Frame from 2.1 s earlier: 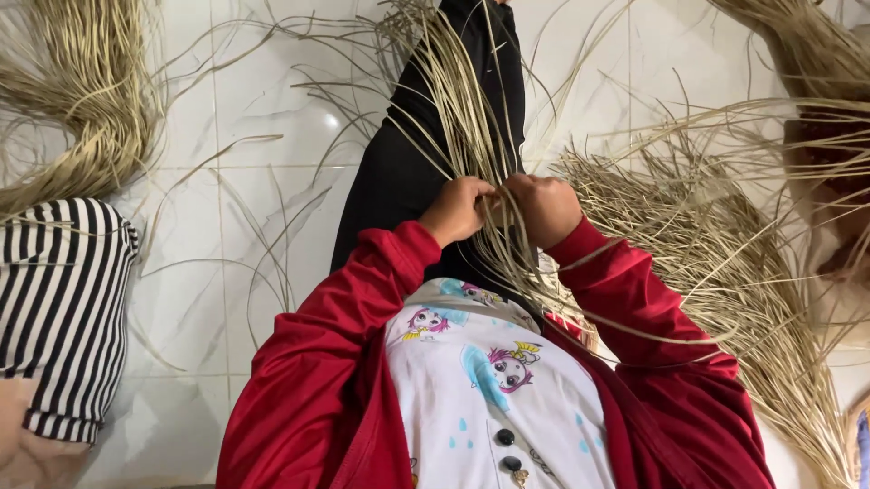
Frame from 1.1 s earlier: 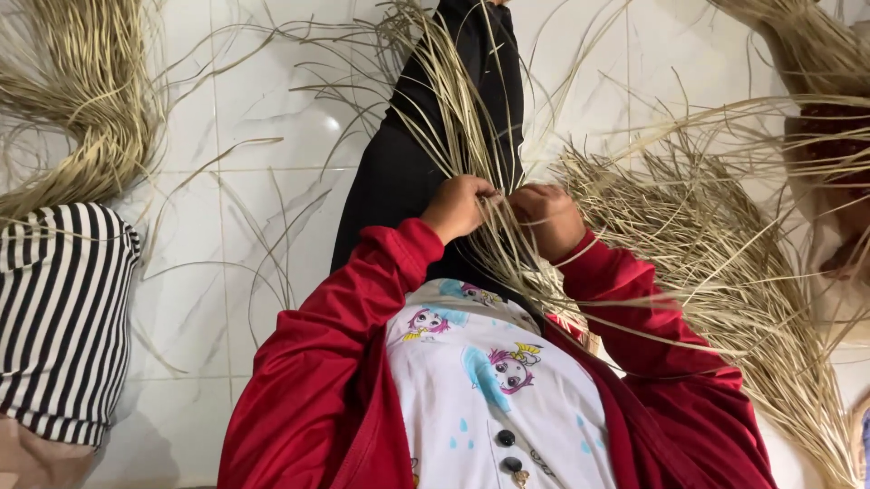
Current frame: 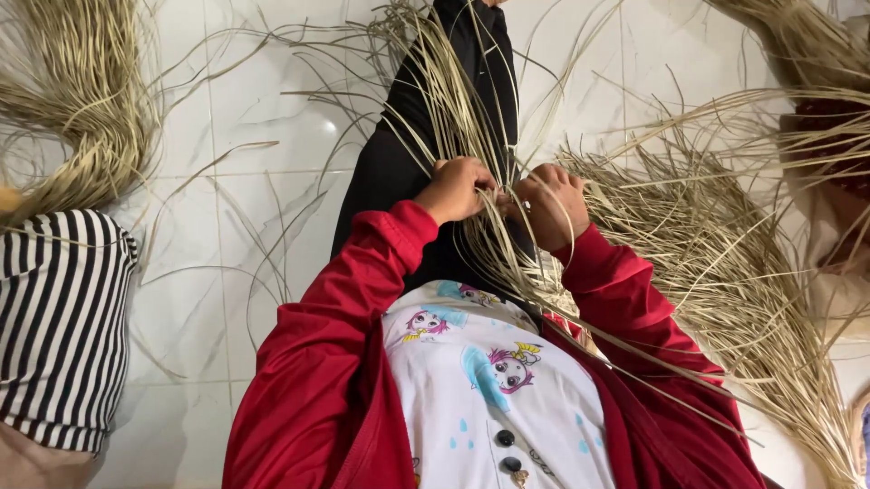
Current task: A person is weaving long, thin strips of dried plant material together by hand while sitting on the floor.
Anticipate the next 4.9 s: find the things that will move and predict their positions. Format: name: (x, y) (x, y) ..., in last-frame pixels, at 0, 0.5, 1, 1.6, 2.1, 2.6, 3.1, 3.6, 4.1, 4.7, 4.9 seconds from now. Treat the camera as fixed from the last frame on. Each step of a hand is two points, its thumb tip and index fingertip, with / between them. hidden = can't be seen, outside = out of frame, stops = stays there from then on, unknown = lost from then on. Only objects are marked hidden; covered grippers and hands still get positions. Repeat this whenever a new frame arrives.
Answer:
partly woven bundle of dried strips: (498, 201) (492, 191) (506, 190) (503, 202) (537, 194) (513, 196) stops
single dried plant strip: hidden hidden hidden hidden hidden hidden hidden (642, 127) (518, 148) (485, 105) (491, 117)
left hand: (499, 198)/(495, 191) (486, 182)/(495, 176) (493, 185)/(497, 172) (455, 88)/(434, 102) (486, 203)/(482, 199) (456, 195)/(458, 191) (417, 153)/(425, 157) (456, 150)/(464, 145) (513, 153)/(483, 176) (463, 87)/(454, 72) (501, 121)/(472, 130)
right hand: (499, 210)/(522, 203) (504, 224)/(504, 216) (476, 244)/(472, 246) (579, 387)/(592, 386) (684, 201)/(688, 224) (614, 156)/(612, 152) (585, 163)/(579, 161) (599, 112)/(596, 110) (529, 135)/(518, 139) (512, 118)/(501, 114) (498, 123)/(491, 122)

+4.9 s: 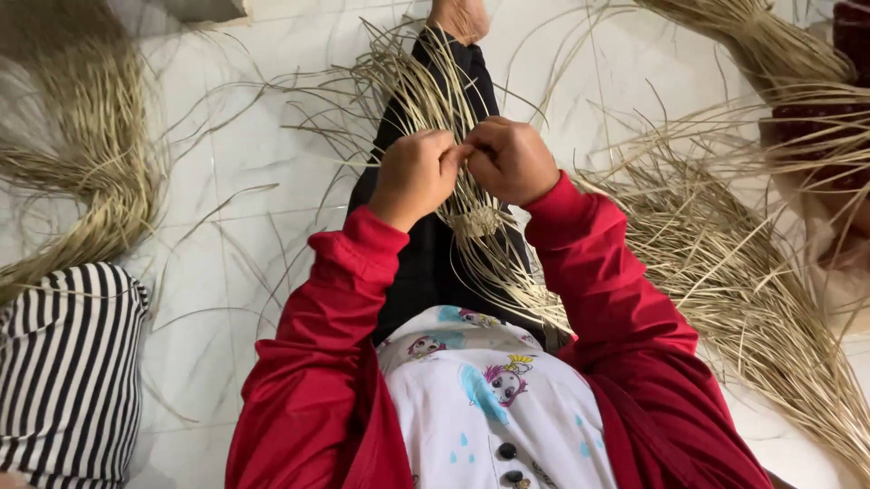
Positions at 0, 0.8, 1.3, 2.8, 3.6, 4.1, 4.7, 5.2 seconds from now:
single dried plant strip: (462, 147) (453, 105) (470, 155) (704, 122) (592, 178) (567, 190) (557, 174) (556, 184)
left hand: (471, 150)/(446, 161) (423, 106)/(427, 115) (447, 135)/(455, 129) (500, 223)/(510, 221) (463, 208)/(460, 205) (458, 210)/(459, 203) (464, 206)/(465, 203) (458, 203)/(459, 202)
right hand: (471, 152)/(464, 151) (484, 122)/(474, 96) (483, 174)/(474, 180) (557, 117)/(557, 119) (482, 207)/(485, 205) (484, 198)/(491, 192) (468, 194)/(465, 201) (477, 222)/(468, 213)

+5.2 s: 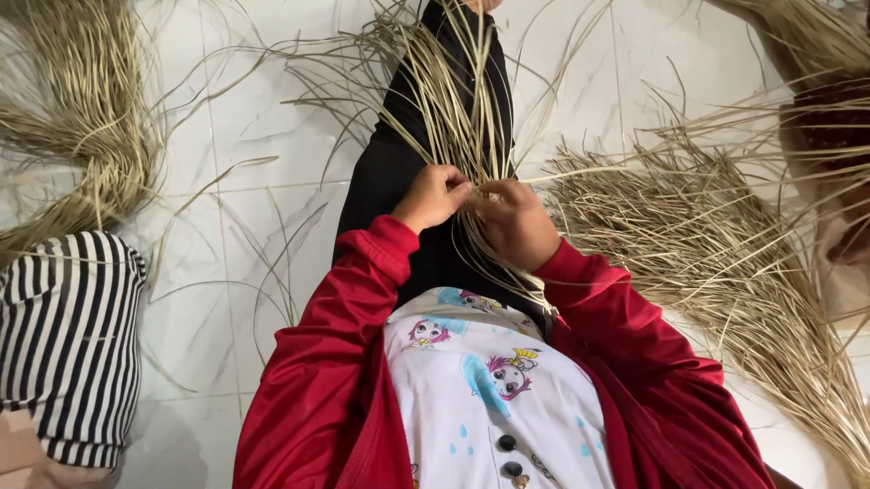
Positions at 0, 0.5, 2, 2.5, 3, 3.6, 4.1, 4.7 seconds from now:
single dried plant strip: (571, 174) (592, 181) hidden hidden hidden hidden hidden hidden
left hand: (468, 188)/(468, 187) (464, 187)/(466, 189) (475, 190)/(475, 191) (476, 191)/(479, 192) (482, 197)/(482, 196) (490, 200)/(491, 199) (487, 198)/(485, 198) (492, 202)/(493, 195)
right hand: (486, 209)/(478, 200) (500, 202)/(492, 177) (487, 193)/(486, 187) (485, 201)/(487, 194) (494, 197)/(492, 197) (495, 190)/(501, 188) (498, 200)/(498, 200) (504, 207)/(507, 205)

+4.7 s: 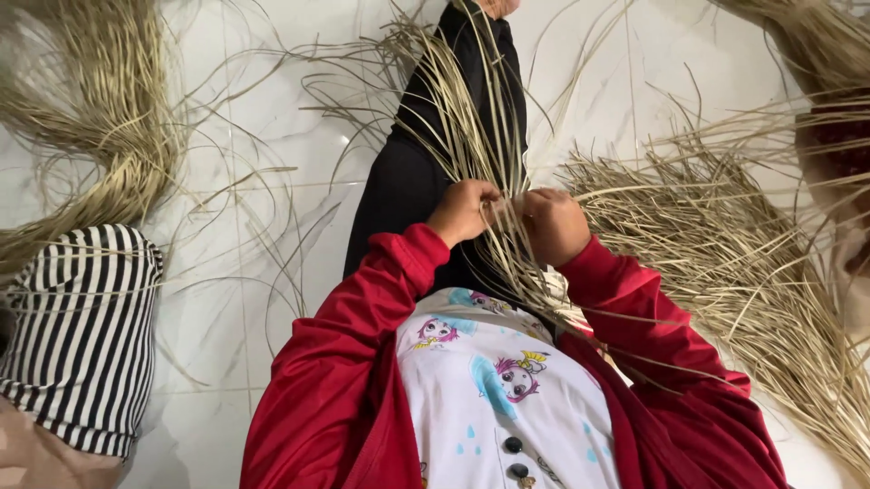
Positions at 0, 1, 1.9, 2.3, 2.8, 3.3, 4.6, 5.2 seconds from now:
single dried plant strip: hidden hidden hidden hidden hidden hidden (670, 149) (646, 159)
left hand: (501, 207)/(503, 200) (497, 193)/(503, 198) (506, 143)/(482, 170) (494, 173)/(482, 182) (456, 157)/(465, 174) (538, 110)/(498, 64) (561, 170)/(565, 152) (547, 182)/(543, 202)
right hand: (514, 212)/(516, 210) (477, 249)/(480, 243) (643, 302)/(658, 306) (660, 171)/(657, 167) (621, 165)/(613, 168) (611, 156)/(596, 158) (564, 167)/(565, 166) (567, 160)/(559, 162)

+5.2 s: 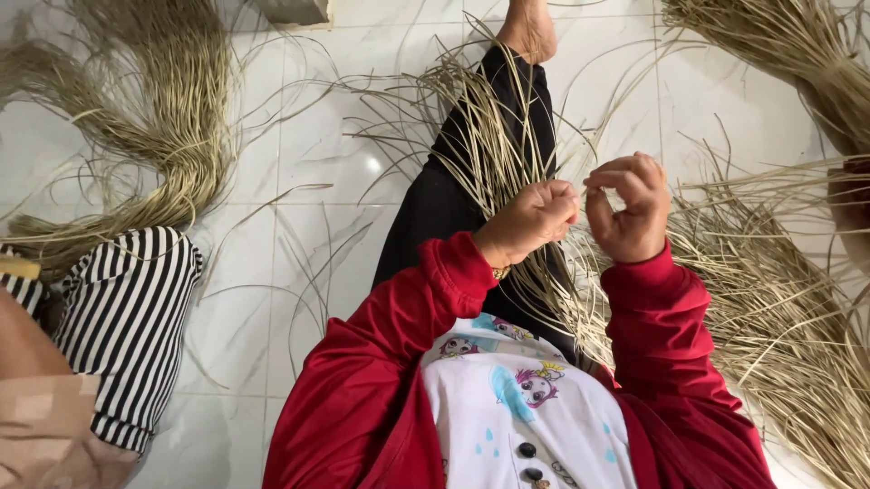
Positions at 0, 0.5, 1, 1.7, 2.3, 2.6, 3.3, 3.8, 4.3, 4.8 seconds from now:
single dried plant strip: (673, 186) (601, 181) (579, 197) (602, 182) (468, 125) (548, 127) (634, 149) (563, 204) (470, 203) (474, 206)
left hand: (576, 202)/(571, 220) (429, 158)/(414, 168) (574, 192)/(574, 180) (572, 202)/(542, 230) (290, 114)/(297, 87) (543, 175)/(557, 179) (578, 211)/(592, 196) (535, 159)/(543, 153) (344, 113)/(330, 116) (323, 115)/(327, 102)
right hand: (595, 184)/(588, 185) (663, 189)/(657, 185) (582, 210)/(573, 210) (627, 191)/(618, 189) (669, 194)/(663, 192) (573, 197)/(563, 177) (595, 213)/(591, 210) (576, 249)/(571, 255) (606, 295)/(597, 299) (630, 308)/(622, 307)

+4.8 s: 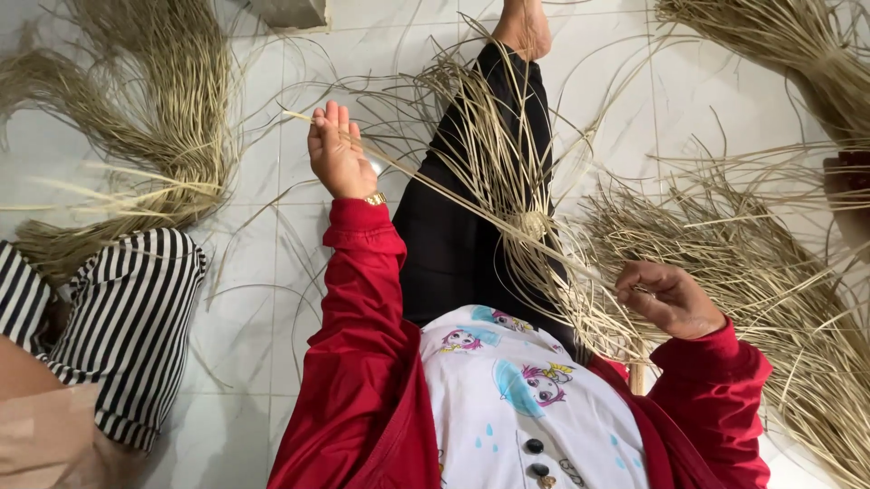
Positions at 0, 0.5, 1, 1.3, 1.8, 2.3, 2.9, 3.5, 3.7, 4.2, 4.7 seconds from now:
partly woven bundle of dried strips: (529, 227) (529, 227) (529, 227) (529, 227) (529, 213) stops
single dried plant strip: (469, 205) (471, 202) (845, 141) (352, 108) (438, 165) (437, 159) (439, 161) hidden hidden hidden hidden
left hand: (317, 120)/(321, 107) (319, 118)/(326, 107) (537, 210)/(542, 219) (530, 205)/(524, 205) (517, 213)/(512, 211) (506, 213)/(508, 210) (515, 216)/(511, 213) (507, 208)/(507, 208) (505, 208)/(505, 210) (511, 210)/(510, 215) (517, 214)/(516, 213)
right hand: (628, 302)/(619, 301) (649, 309)/(647, 309) (622, 207)/(614, 210) (538, 218)/(542, 217) (533, 212)/(533, 215) (524, 215)/(527, 205) (518, 202)/(524, 205) (536, 217)/(534, 215) (536, 219)/(535, 212) (513, 211)/(521, 212) (532, 209)/(526, 204)

